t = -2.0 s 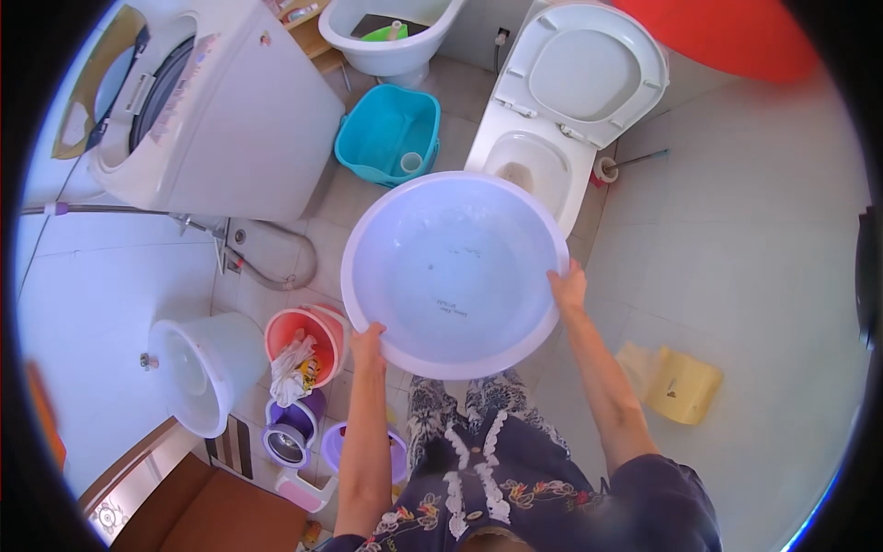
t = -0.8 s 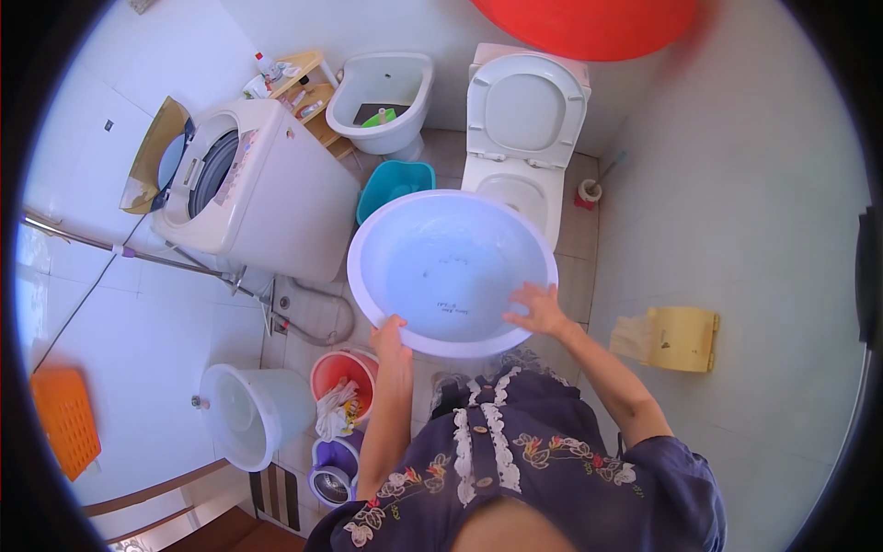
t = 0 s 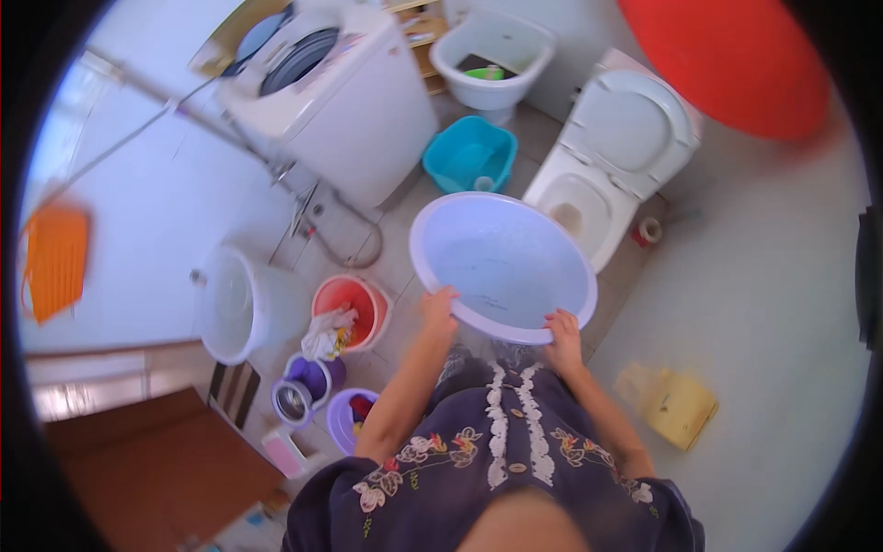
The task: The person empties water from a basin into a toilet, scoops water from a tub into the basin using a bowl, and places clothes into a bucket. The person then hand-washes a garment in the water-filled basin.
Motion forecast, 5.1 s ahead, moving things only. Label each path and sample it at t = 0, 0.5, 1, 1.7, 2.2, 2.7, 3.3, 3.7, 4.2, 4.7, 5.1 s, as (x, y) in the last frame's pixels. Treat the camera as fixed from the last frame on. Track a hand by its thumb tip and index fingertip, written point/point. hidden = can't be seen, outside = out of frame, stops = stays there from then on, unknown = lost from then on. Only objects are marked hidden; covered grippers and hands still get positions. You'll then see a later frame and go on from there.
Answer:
pale blue-lavender basin: (502, 268) (494, 268) (497, 273) (597, 195) (585, 234) (605, 202) (576, 226) (536, 262) (530, 247) (594, 274) (612, 229)
left hand: (456, 290)/(442, 279) (461, 288)/(452, 279) (467, 291)/(459, 284) (557, 177)/(543, 168) (532, 234)/(520, 221) (558, 188)/(546, 176) (518, 227)/(505, 214) (469, 258)/(460, 247) (474, 219)/(465, 212) (573, 243)/(566, 246) (570, 202)/(568, 204)
right hand: (546, 335)/(547, 326) (552, 328)/(552, 322) (556, 329)/(557, 323) (624, 249)/(629, 242) (609, 297)/(613, 290) (632, 256)/(637, 249) (600, 290)/(606, 284) (559, 330)/(563, 318) (540, 312)/(547, 300) (621, 328)/(624, 322) (645, 268)/(648, 261)

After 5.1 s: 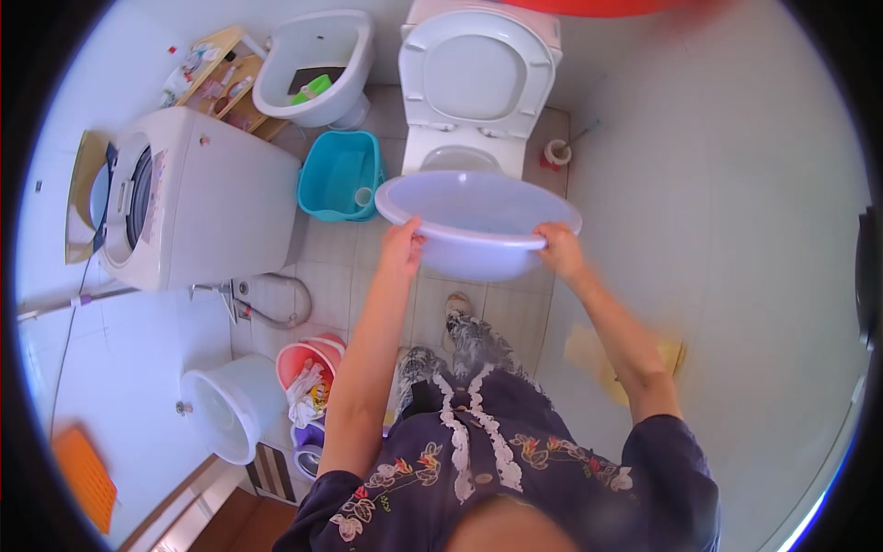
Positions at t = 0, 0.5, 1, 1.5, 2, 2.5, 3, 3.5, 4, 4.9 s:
pale blue-lavender basin: (477, 222) (413, 235) (351, 313) (248, 376) (266, 421) (280, 435) (303, 458) (302, 489) (301, 467) (302, 468)
left hand: (415, 218)/(417, 217) (383, 220)/(385, 212) (327, 281)/(334, 278) (267, 389)/(280, 378) (330, 459)/(337, 447) (282, 414)/(294, 414) (332, 452)/(336, 455) (322, 486)/(327, 483) (319, 451)/(321, 447) (472, 436)/(475, 432)
right hand: (537, 247)/(536, 237) (536, 219)/(538, 212) (431, 237)/(437, 227) (267, 339)/(259, 336) (252, 437)/(250, 435) (226, 346)/(227, 344) (220, 320)/(224, 319) (262, 333)/(268, 328) (275, 377)/(279, 372) (299, 392)/(302, 388)

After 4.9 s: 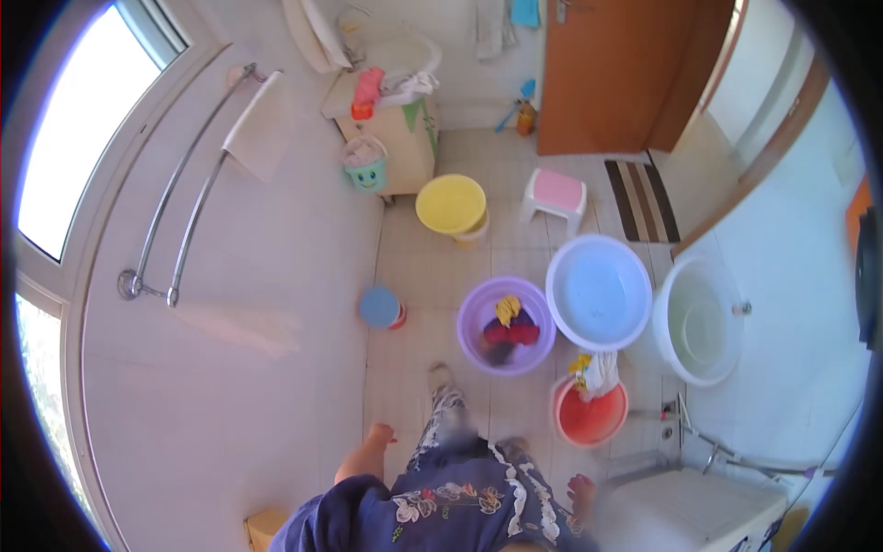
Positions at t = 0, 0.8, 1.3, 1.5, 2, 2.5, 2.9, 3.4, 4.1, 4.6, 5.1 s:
pink and orange clothes bundle: (367, 92) (367, 92) (367, 92) (367, 92) (371, 87) (359, 96) (419, 104) (527, 132) (615, 141) (594, 201) (484, 213)
white garment: (407, 87) (407, 87) (407, 87) (407, 87) (405, 86) (394, 67) (464, 87) (560, 149) (624, 175) (569, 231) (454, 199)
left hand: (398, 430)/(396, 428) (362, 243)/(365, 244) (352, 90)/(344, 100) (363, 77)/(348, 89) (377, 85)/(368, 86) (360, 95)/(356, 95) (417, 103)/(422, 105) (522, 131)/(533, 132) (608, 134)/(624, 147) (590, 189)/(599, 215) (483, 205)/(480, 225)
right hand: (578, 476)/(576, 475) (508, 326)/(509, 327) (434, 106)/(442, 112) (412, 73)/(430, 82) (400, 76)/(426, 83) (393, 66)/(406, 66) (457, 85)/(473, 90) (556, 130)/(571, 144) (627, 146)/(631, 169) (575, 202)/(561, 219) (454, 194)/(443, 195)

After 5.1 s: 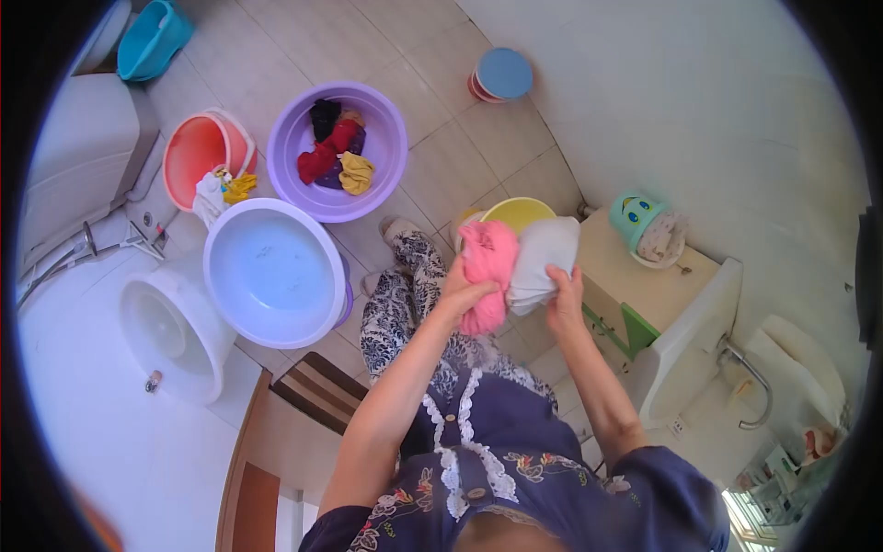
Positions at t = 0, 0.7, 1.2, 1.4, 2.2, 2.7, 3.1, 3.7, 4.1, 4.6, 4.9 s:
pink and orange clothes bundle: (484, 273) (448, 255) stops
white garment: (542, 262) (449, 208) stops
yellow basin: (517, 218) (502, 250) (500, 246) (481, 236) (432, 210) (436, 219) (443, 224) stops
small white and yellow bucket: (468, 225) (468, 225) (468, 225) (467, 227) (428, 212) hidden hidden hidden hidden (407, 210) hidden
left hand: (496, 285)/(477, 252) (487, 275)/(474, 259) (460, 252)/(456, 233) (448, 256)/(445, 242) (418, 254)/(420, 256) (403, 253)/(401, 246) (364, 311)/(362, 297) (351, 430)/(351, 422) (364, 478)/(369, 471) (313, 444)/(311, 436) (251, 323)/(250, 315)
right hand: (550, 268)/(561, 257) (531, 271)/(541, 273) (531, 277)/(539, 274) (500, 291)/(501, 289) (474, 242)/(474, 241) (458, 275)/(459, 273) (432, 302)/(433, 296) (395, 388)/(398, 384) (451, 362)/(457, 369) (438, 354)/(436, 360) (417, 321)/(416, 325)

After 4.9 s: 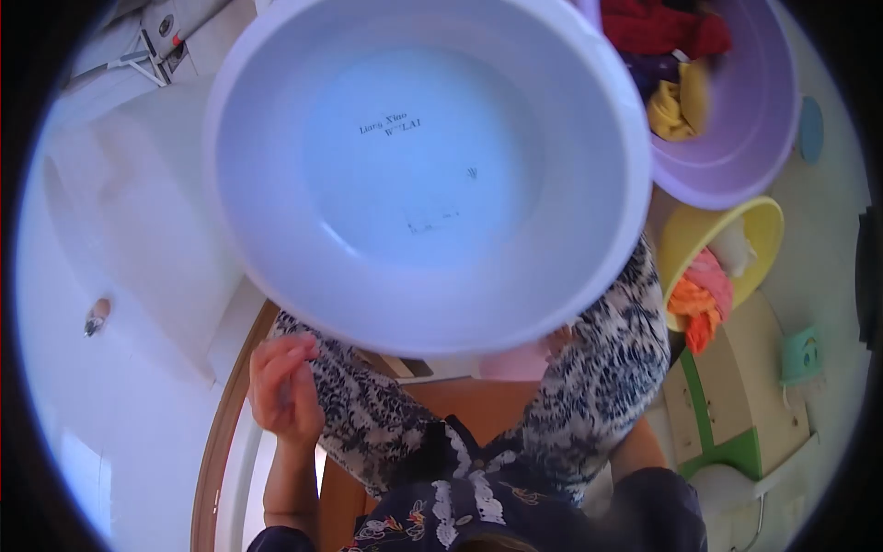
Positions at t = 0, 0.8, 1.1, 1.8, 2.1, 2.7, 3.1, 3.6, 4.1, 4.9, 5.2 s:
clear plastic bowl: (83, 247) (83, 247) (83, 247) (120, 291) (116, 371) (147, 286) (139, 294) (111, 376) (151, 494) (464, 294) (476, 296)
left hand: (298, 352)/(298, 340) (295, 405)/(294, 404) (108, 435)/(104, 416) (100, 301)/(82, 310) (106, 360)/(101, 365) (133, 307)/(118, 306) (151, 312)/(142, 299) (125, 367)/(115, 359) (167, 495)/(148, 481) (400, 293)/(379, 288) (420, 295)/(405, 287)
right hand: (577, 357)/(568, 358) (616, 319)/(611, 310) (623, 344)/(620, 331) outside (95, 400)/(85, 395) (170, 214)/(174, 196) (155, 236)/(167, 230) (84, 350)/(86, 332) outside/(146, 551) (591, 342)/(610, 343) (602, 372)/(621, 379)

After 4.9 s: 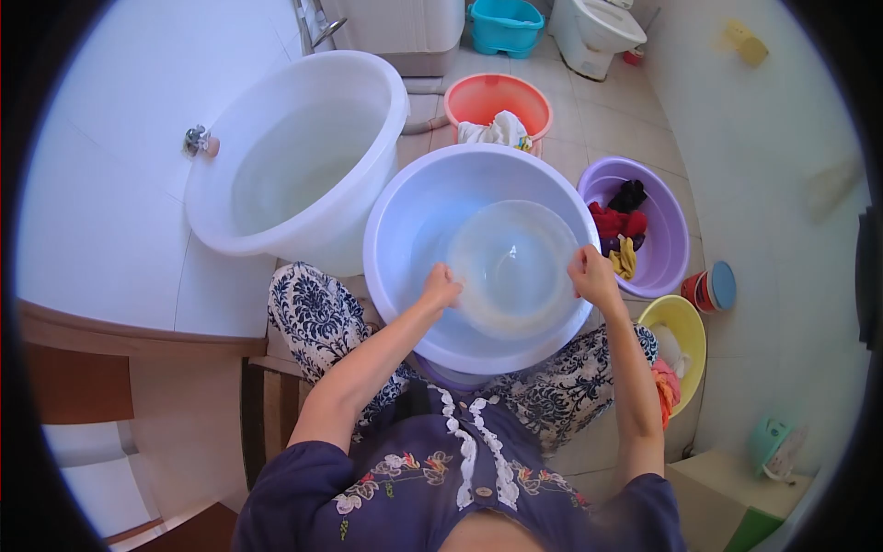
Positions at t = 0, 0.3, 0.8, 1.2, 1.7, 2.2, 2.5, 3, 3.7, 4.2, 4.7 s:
clear plastic bowl: (513, 268) (521, 265) (553, 230) (310, 61) (304, 163) (295, 163) (296, 116) (456, 163) (512, 267) (503, 247) (494, 291)
left hand: (460, 287)/(451, 278) (473, 290)/(466, 284) (493, 249)/(487, 229) (258, 121)/(262, 121) (266, 178)/(265, 183) (238, 160)/(240, 162) (219, 120)/(219, 121) (356, 162)/(358, 162) (453, 294)/(450, 290) (372, 239)/(382, 211) (192, 123)/(189, 117)
right hand: (574, 267)/(582, 265) (581, 265)/(589, 254) (630, 241)/(639, 244) (386, 56)/(351, 24) (342, 141)/(335, 130) (340, 143)/(338, 143) (359, 97)/(356, 90) (541, 154)/(526, 141) (567, 259)/(565, 241) (568, 233)/(553, 218) (553, 273)/(548, 258)

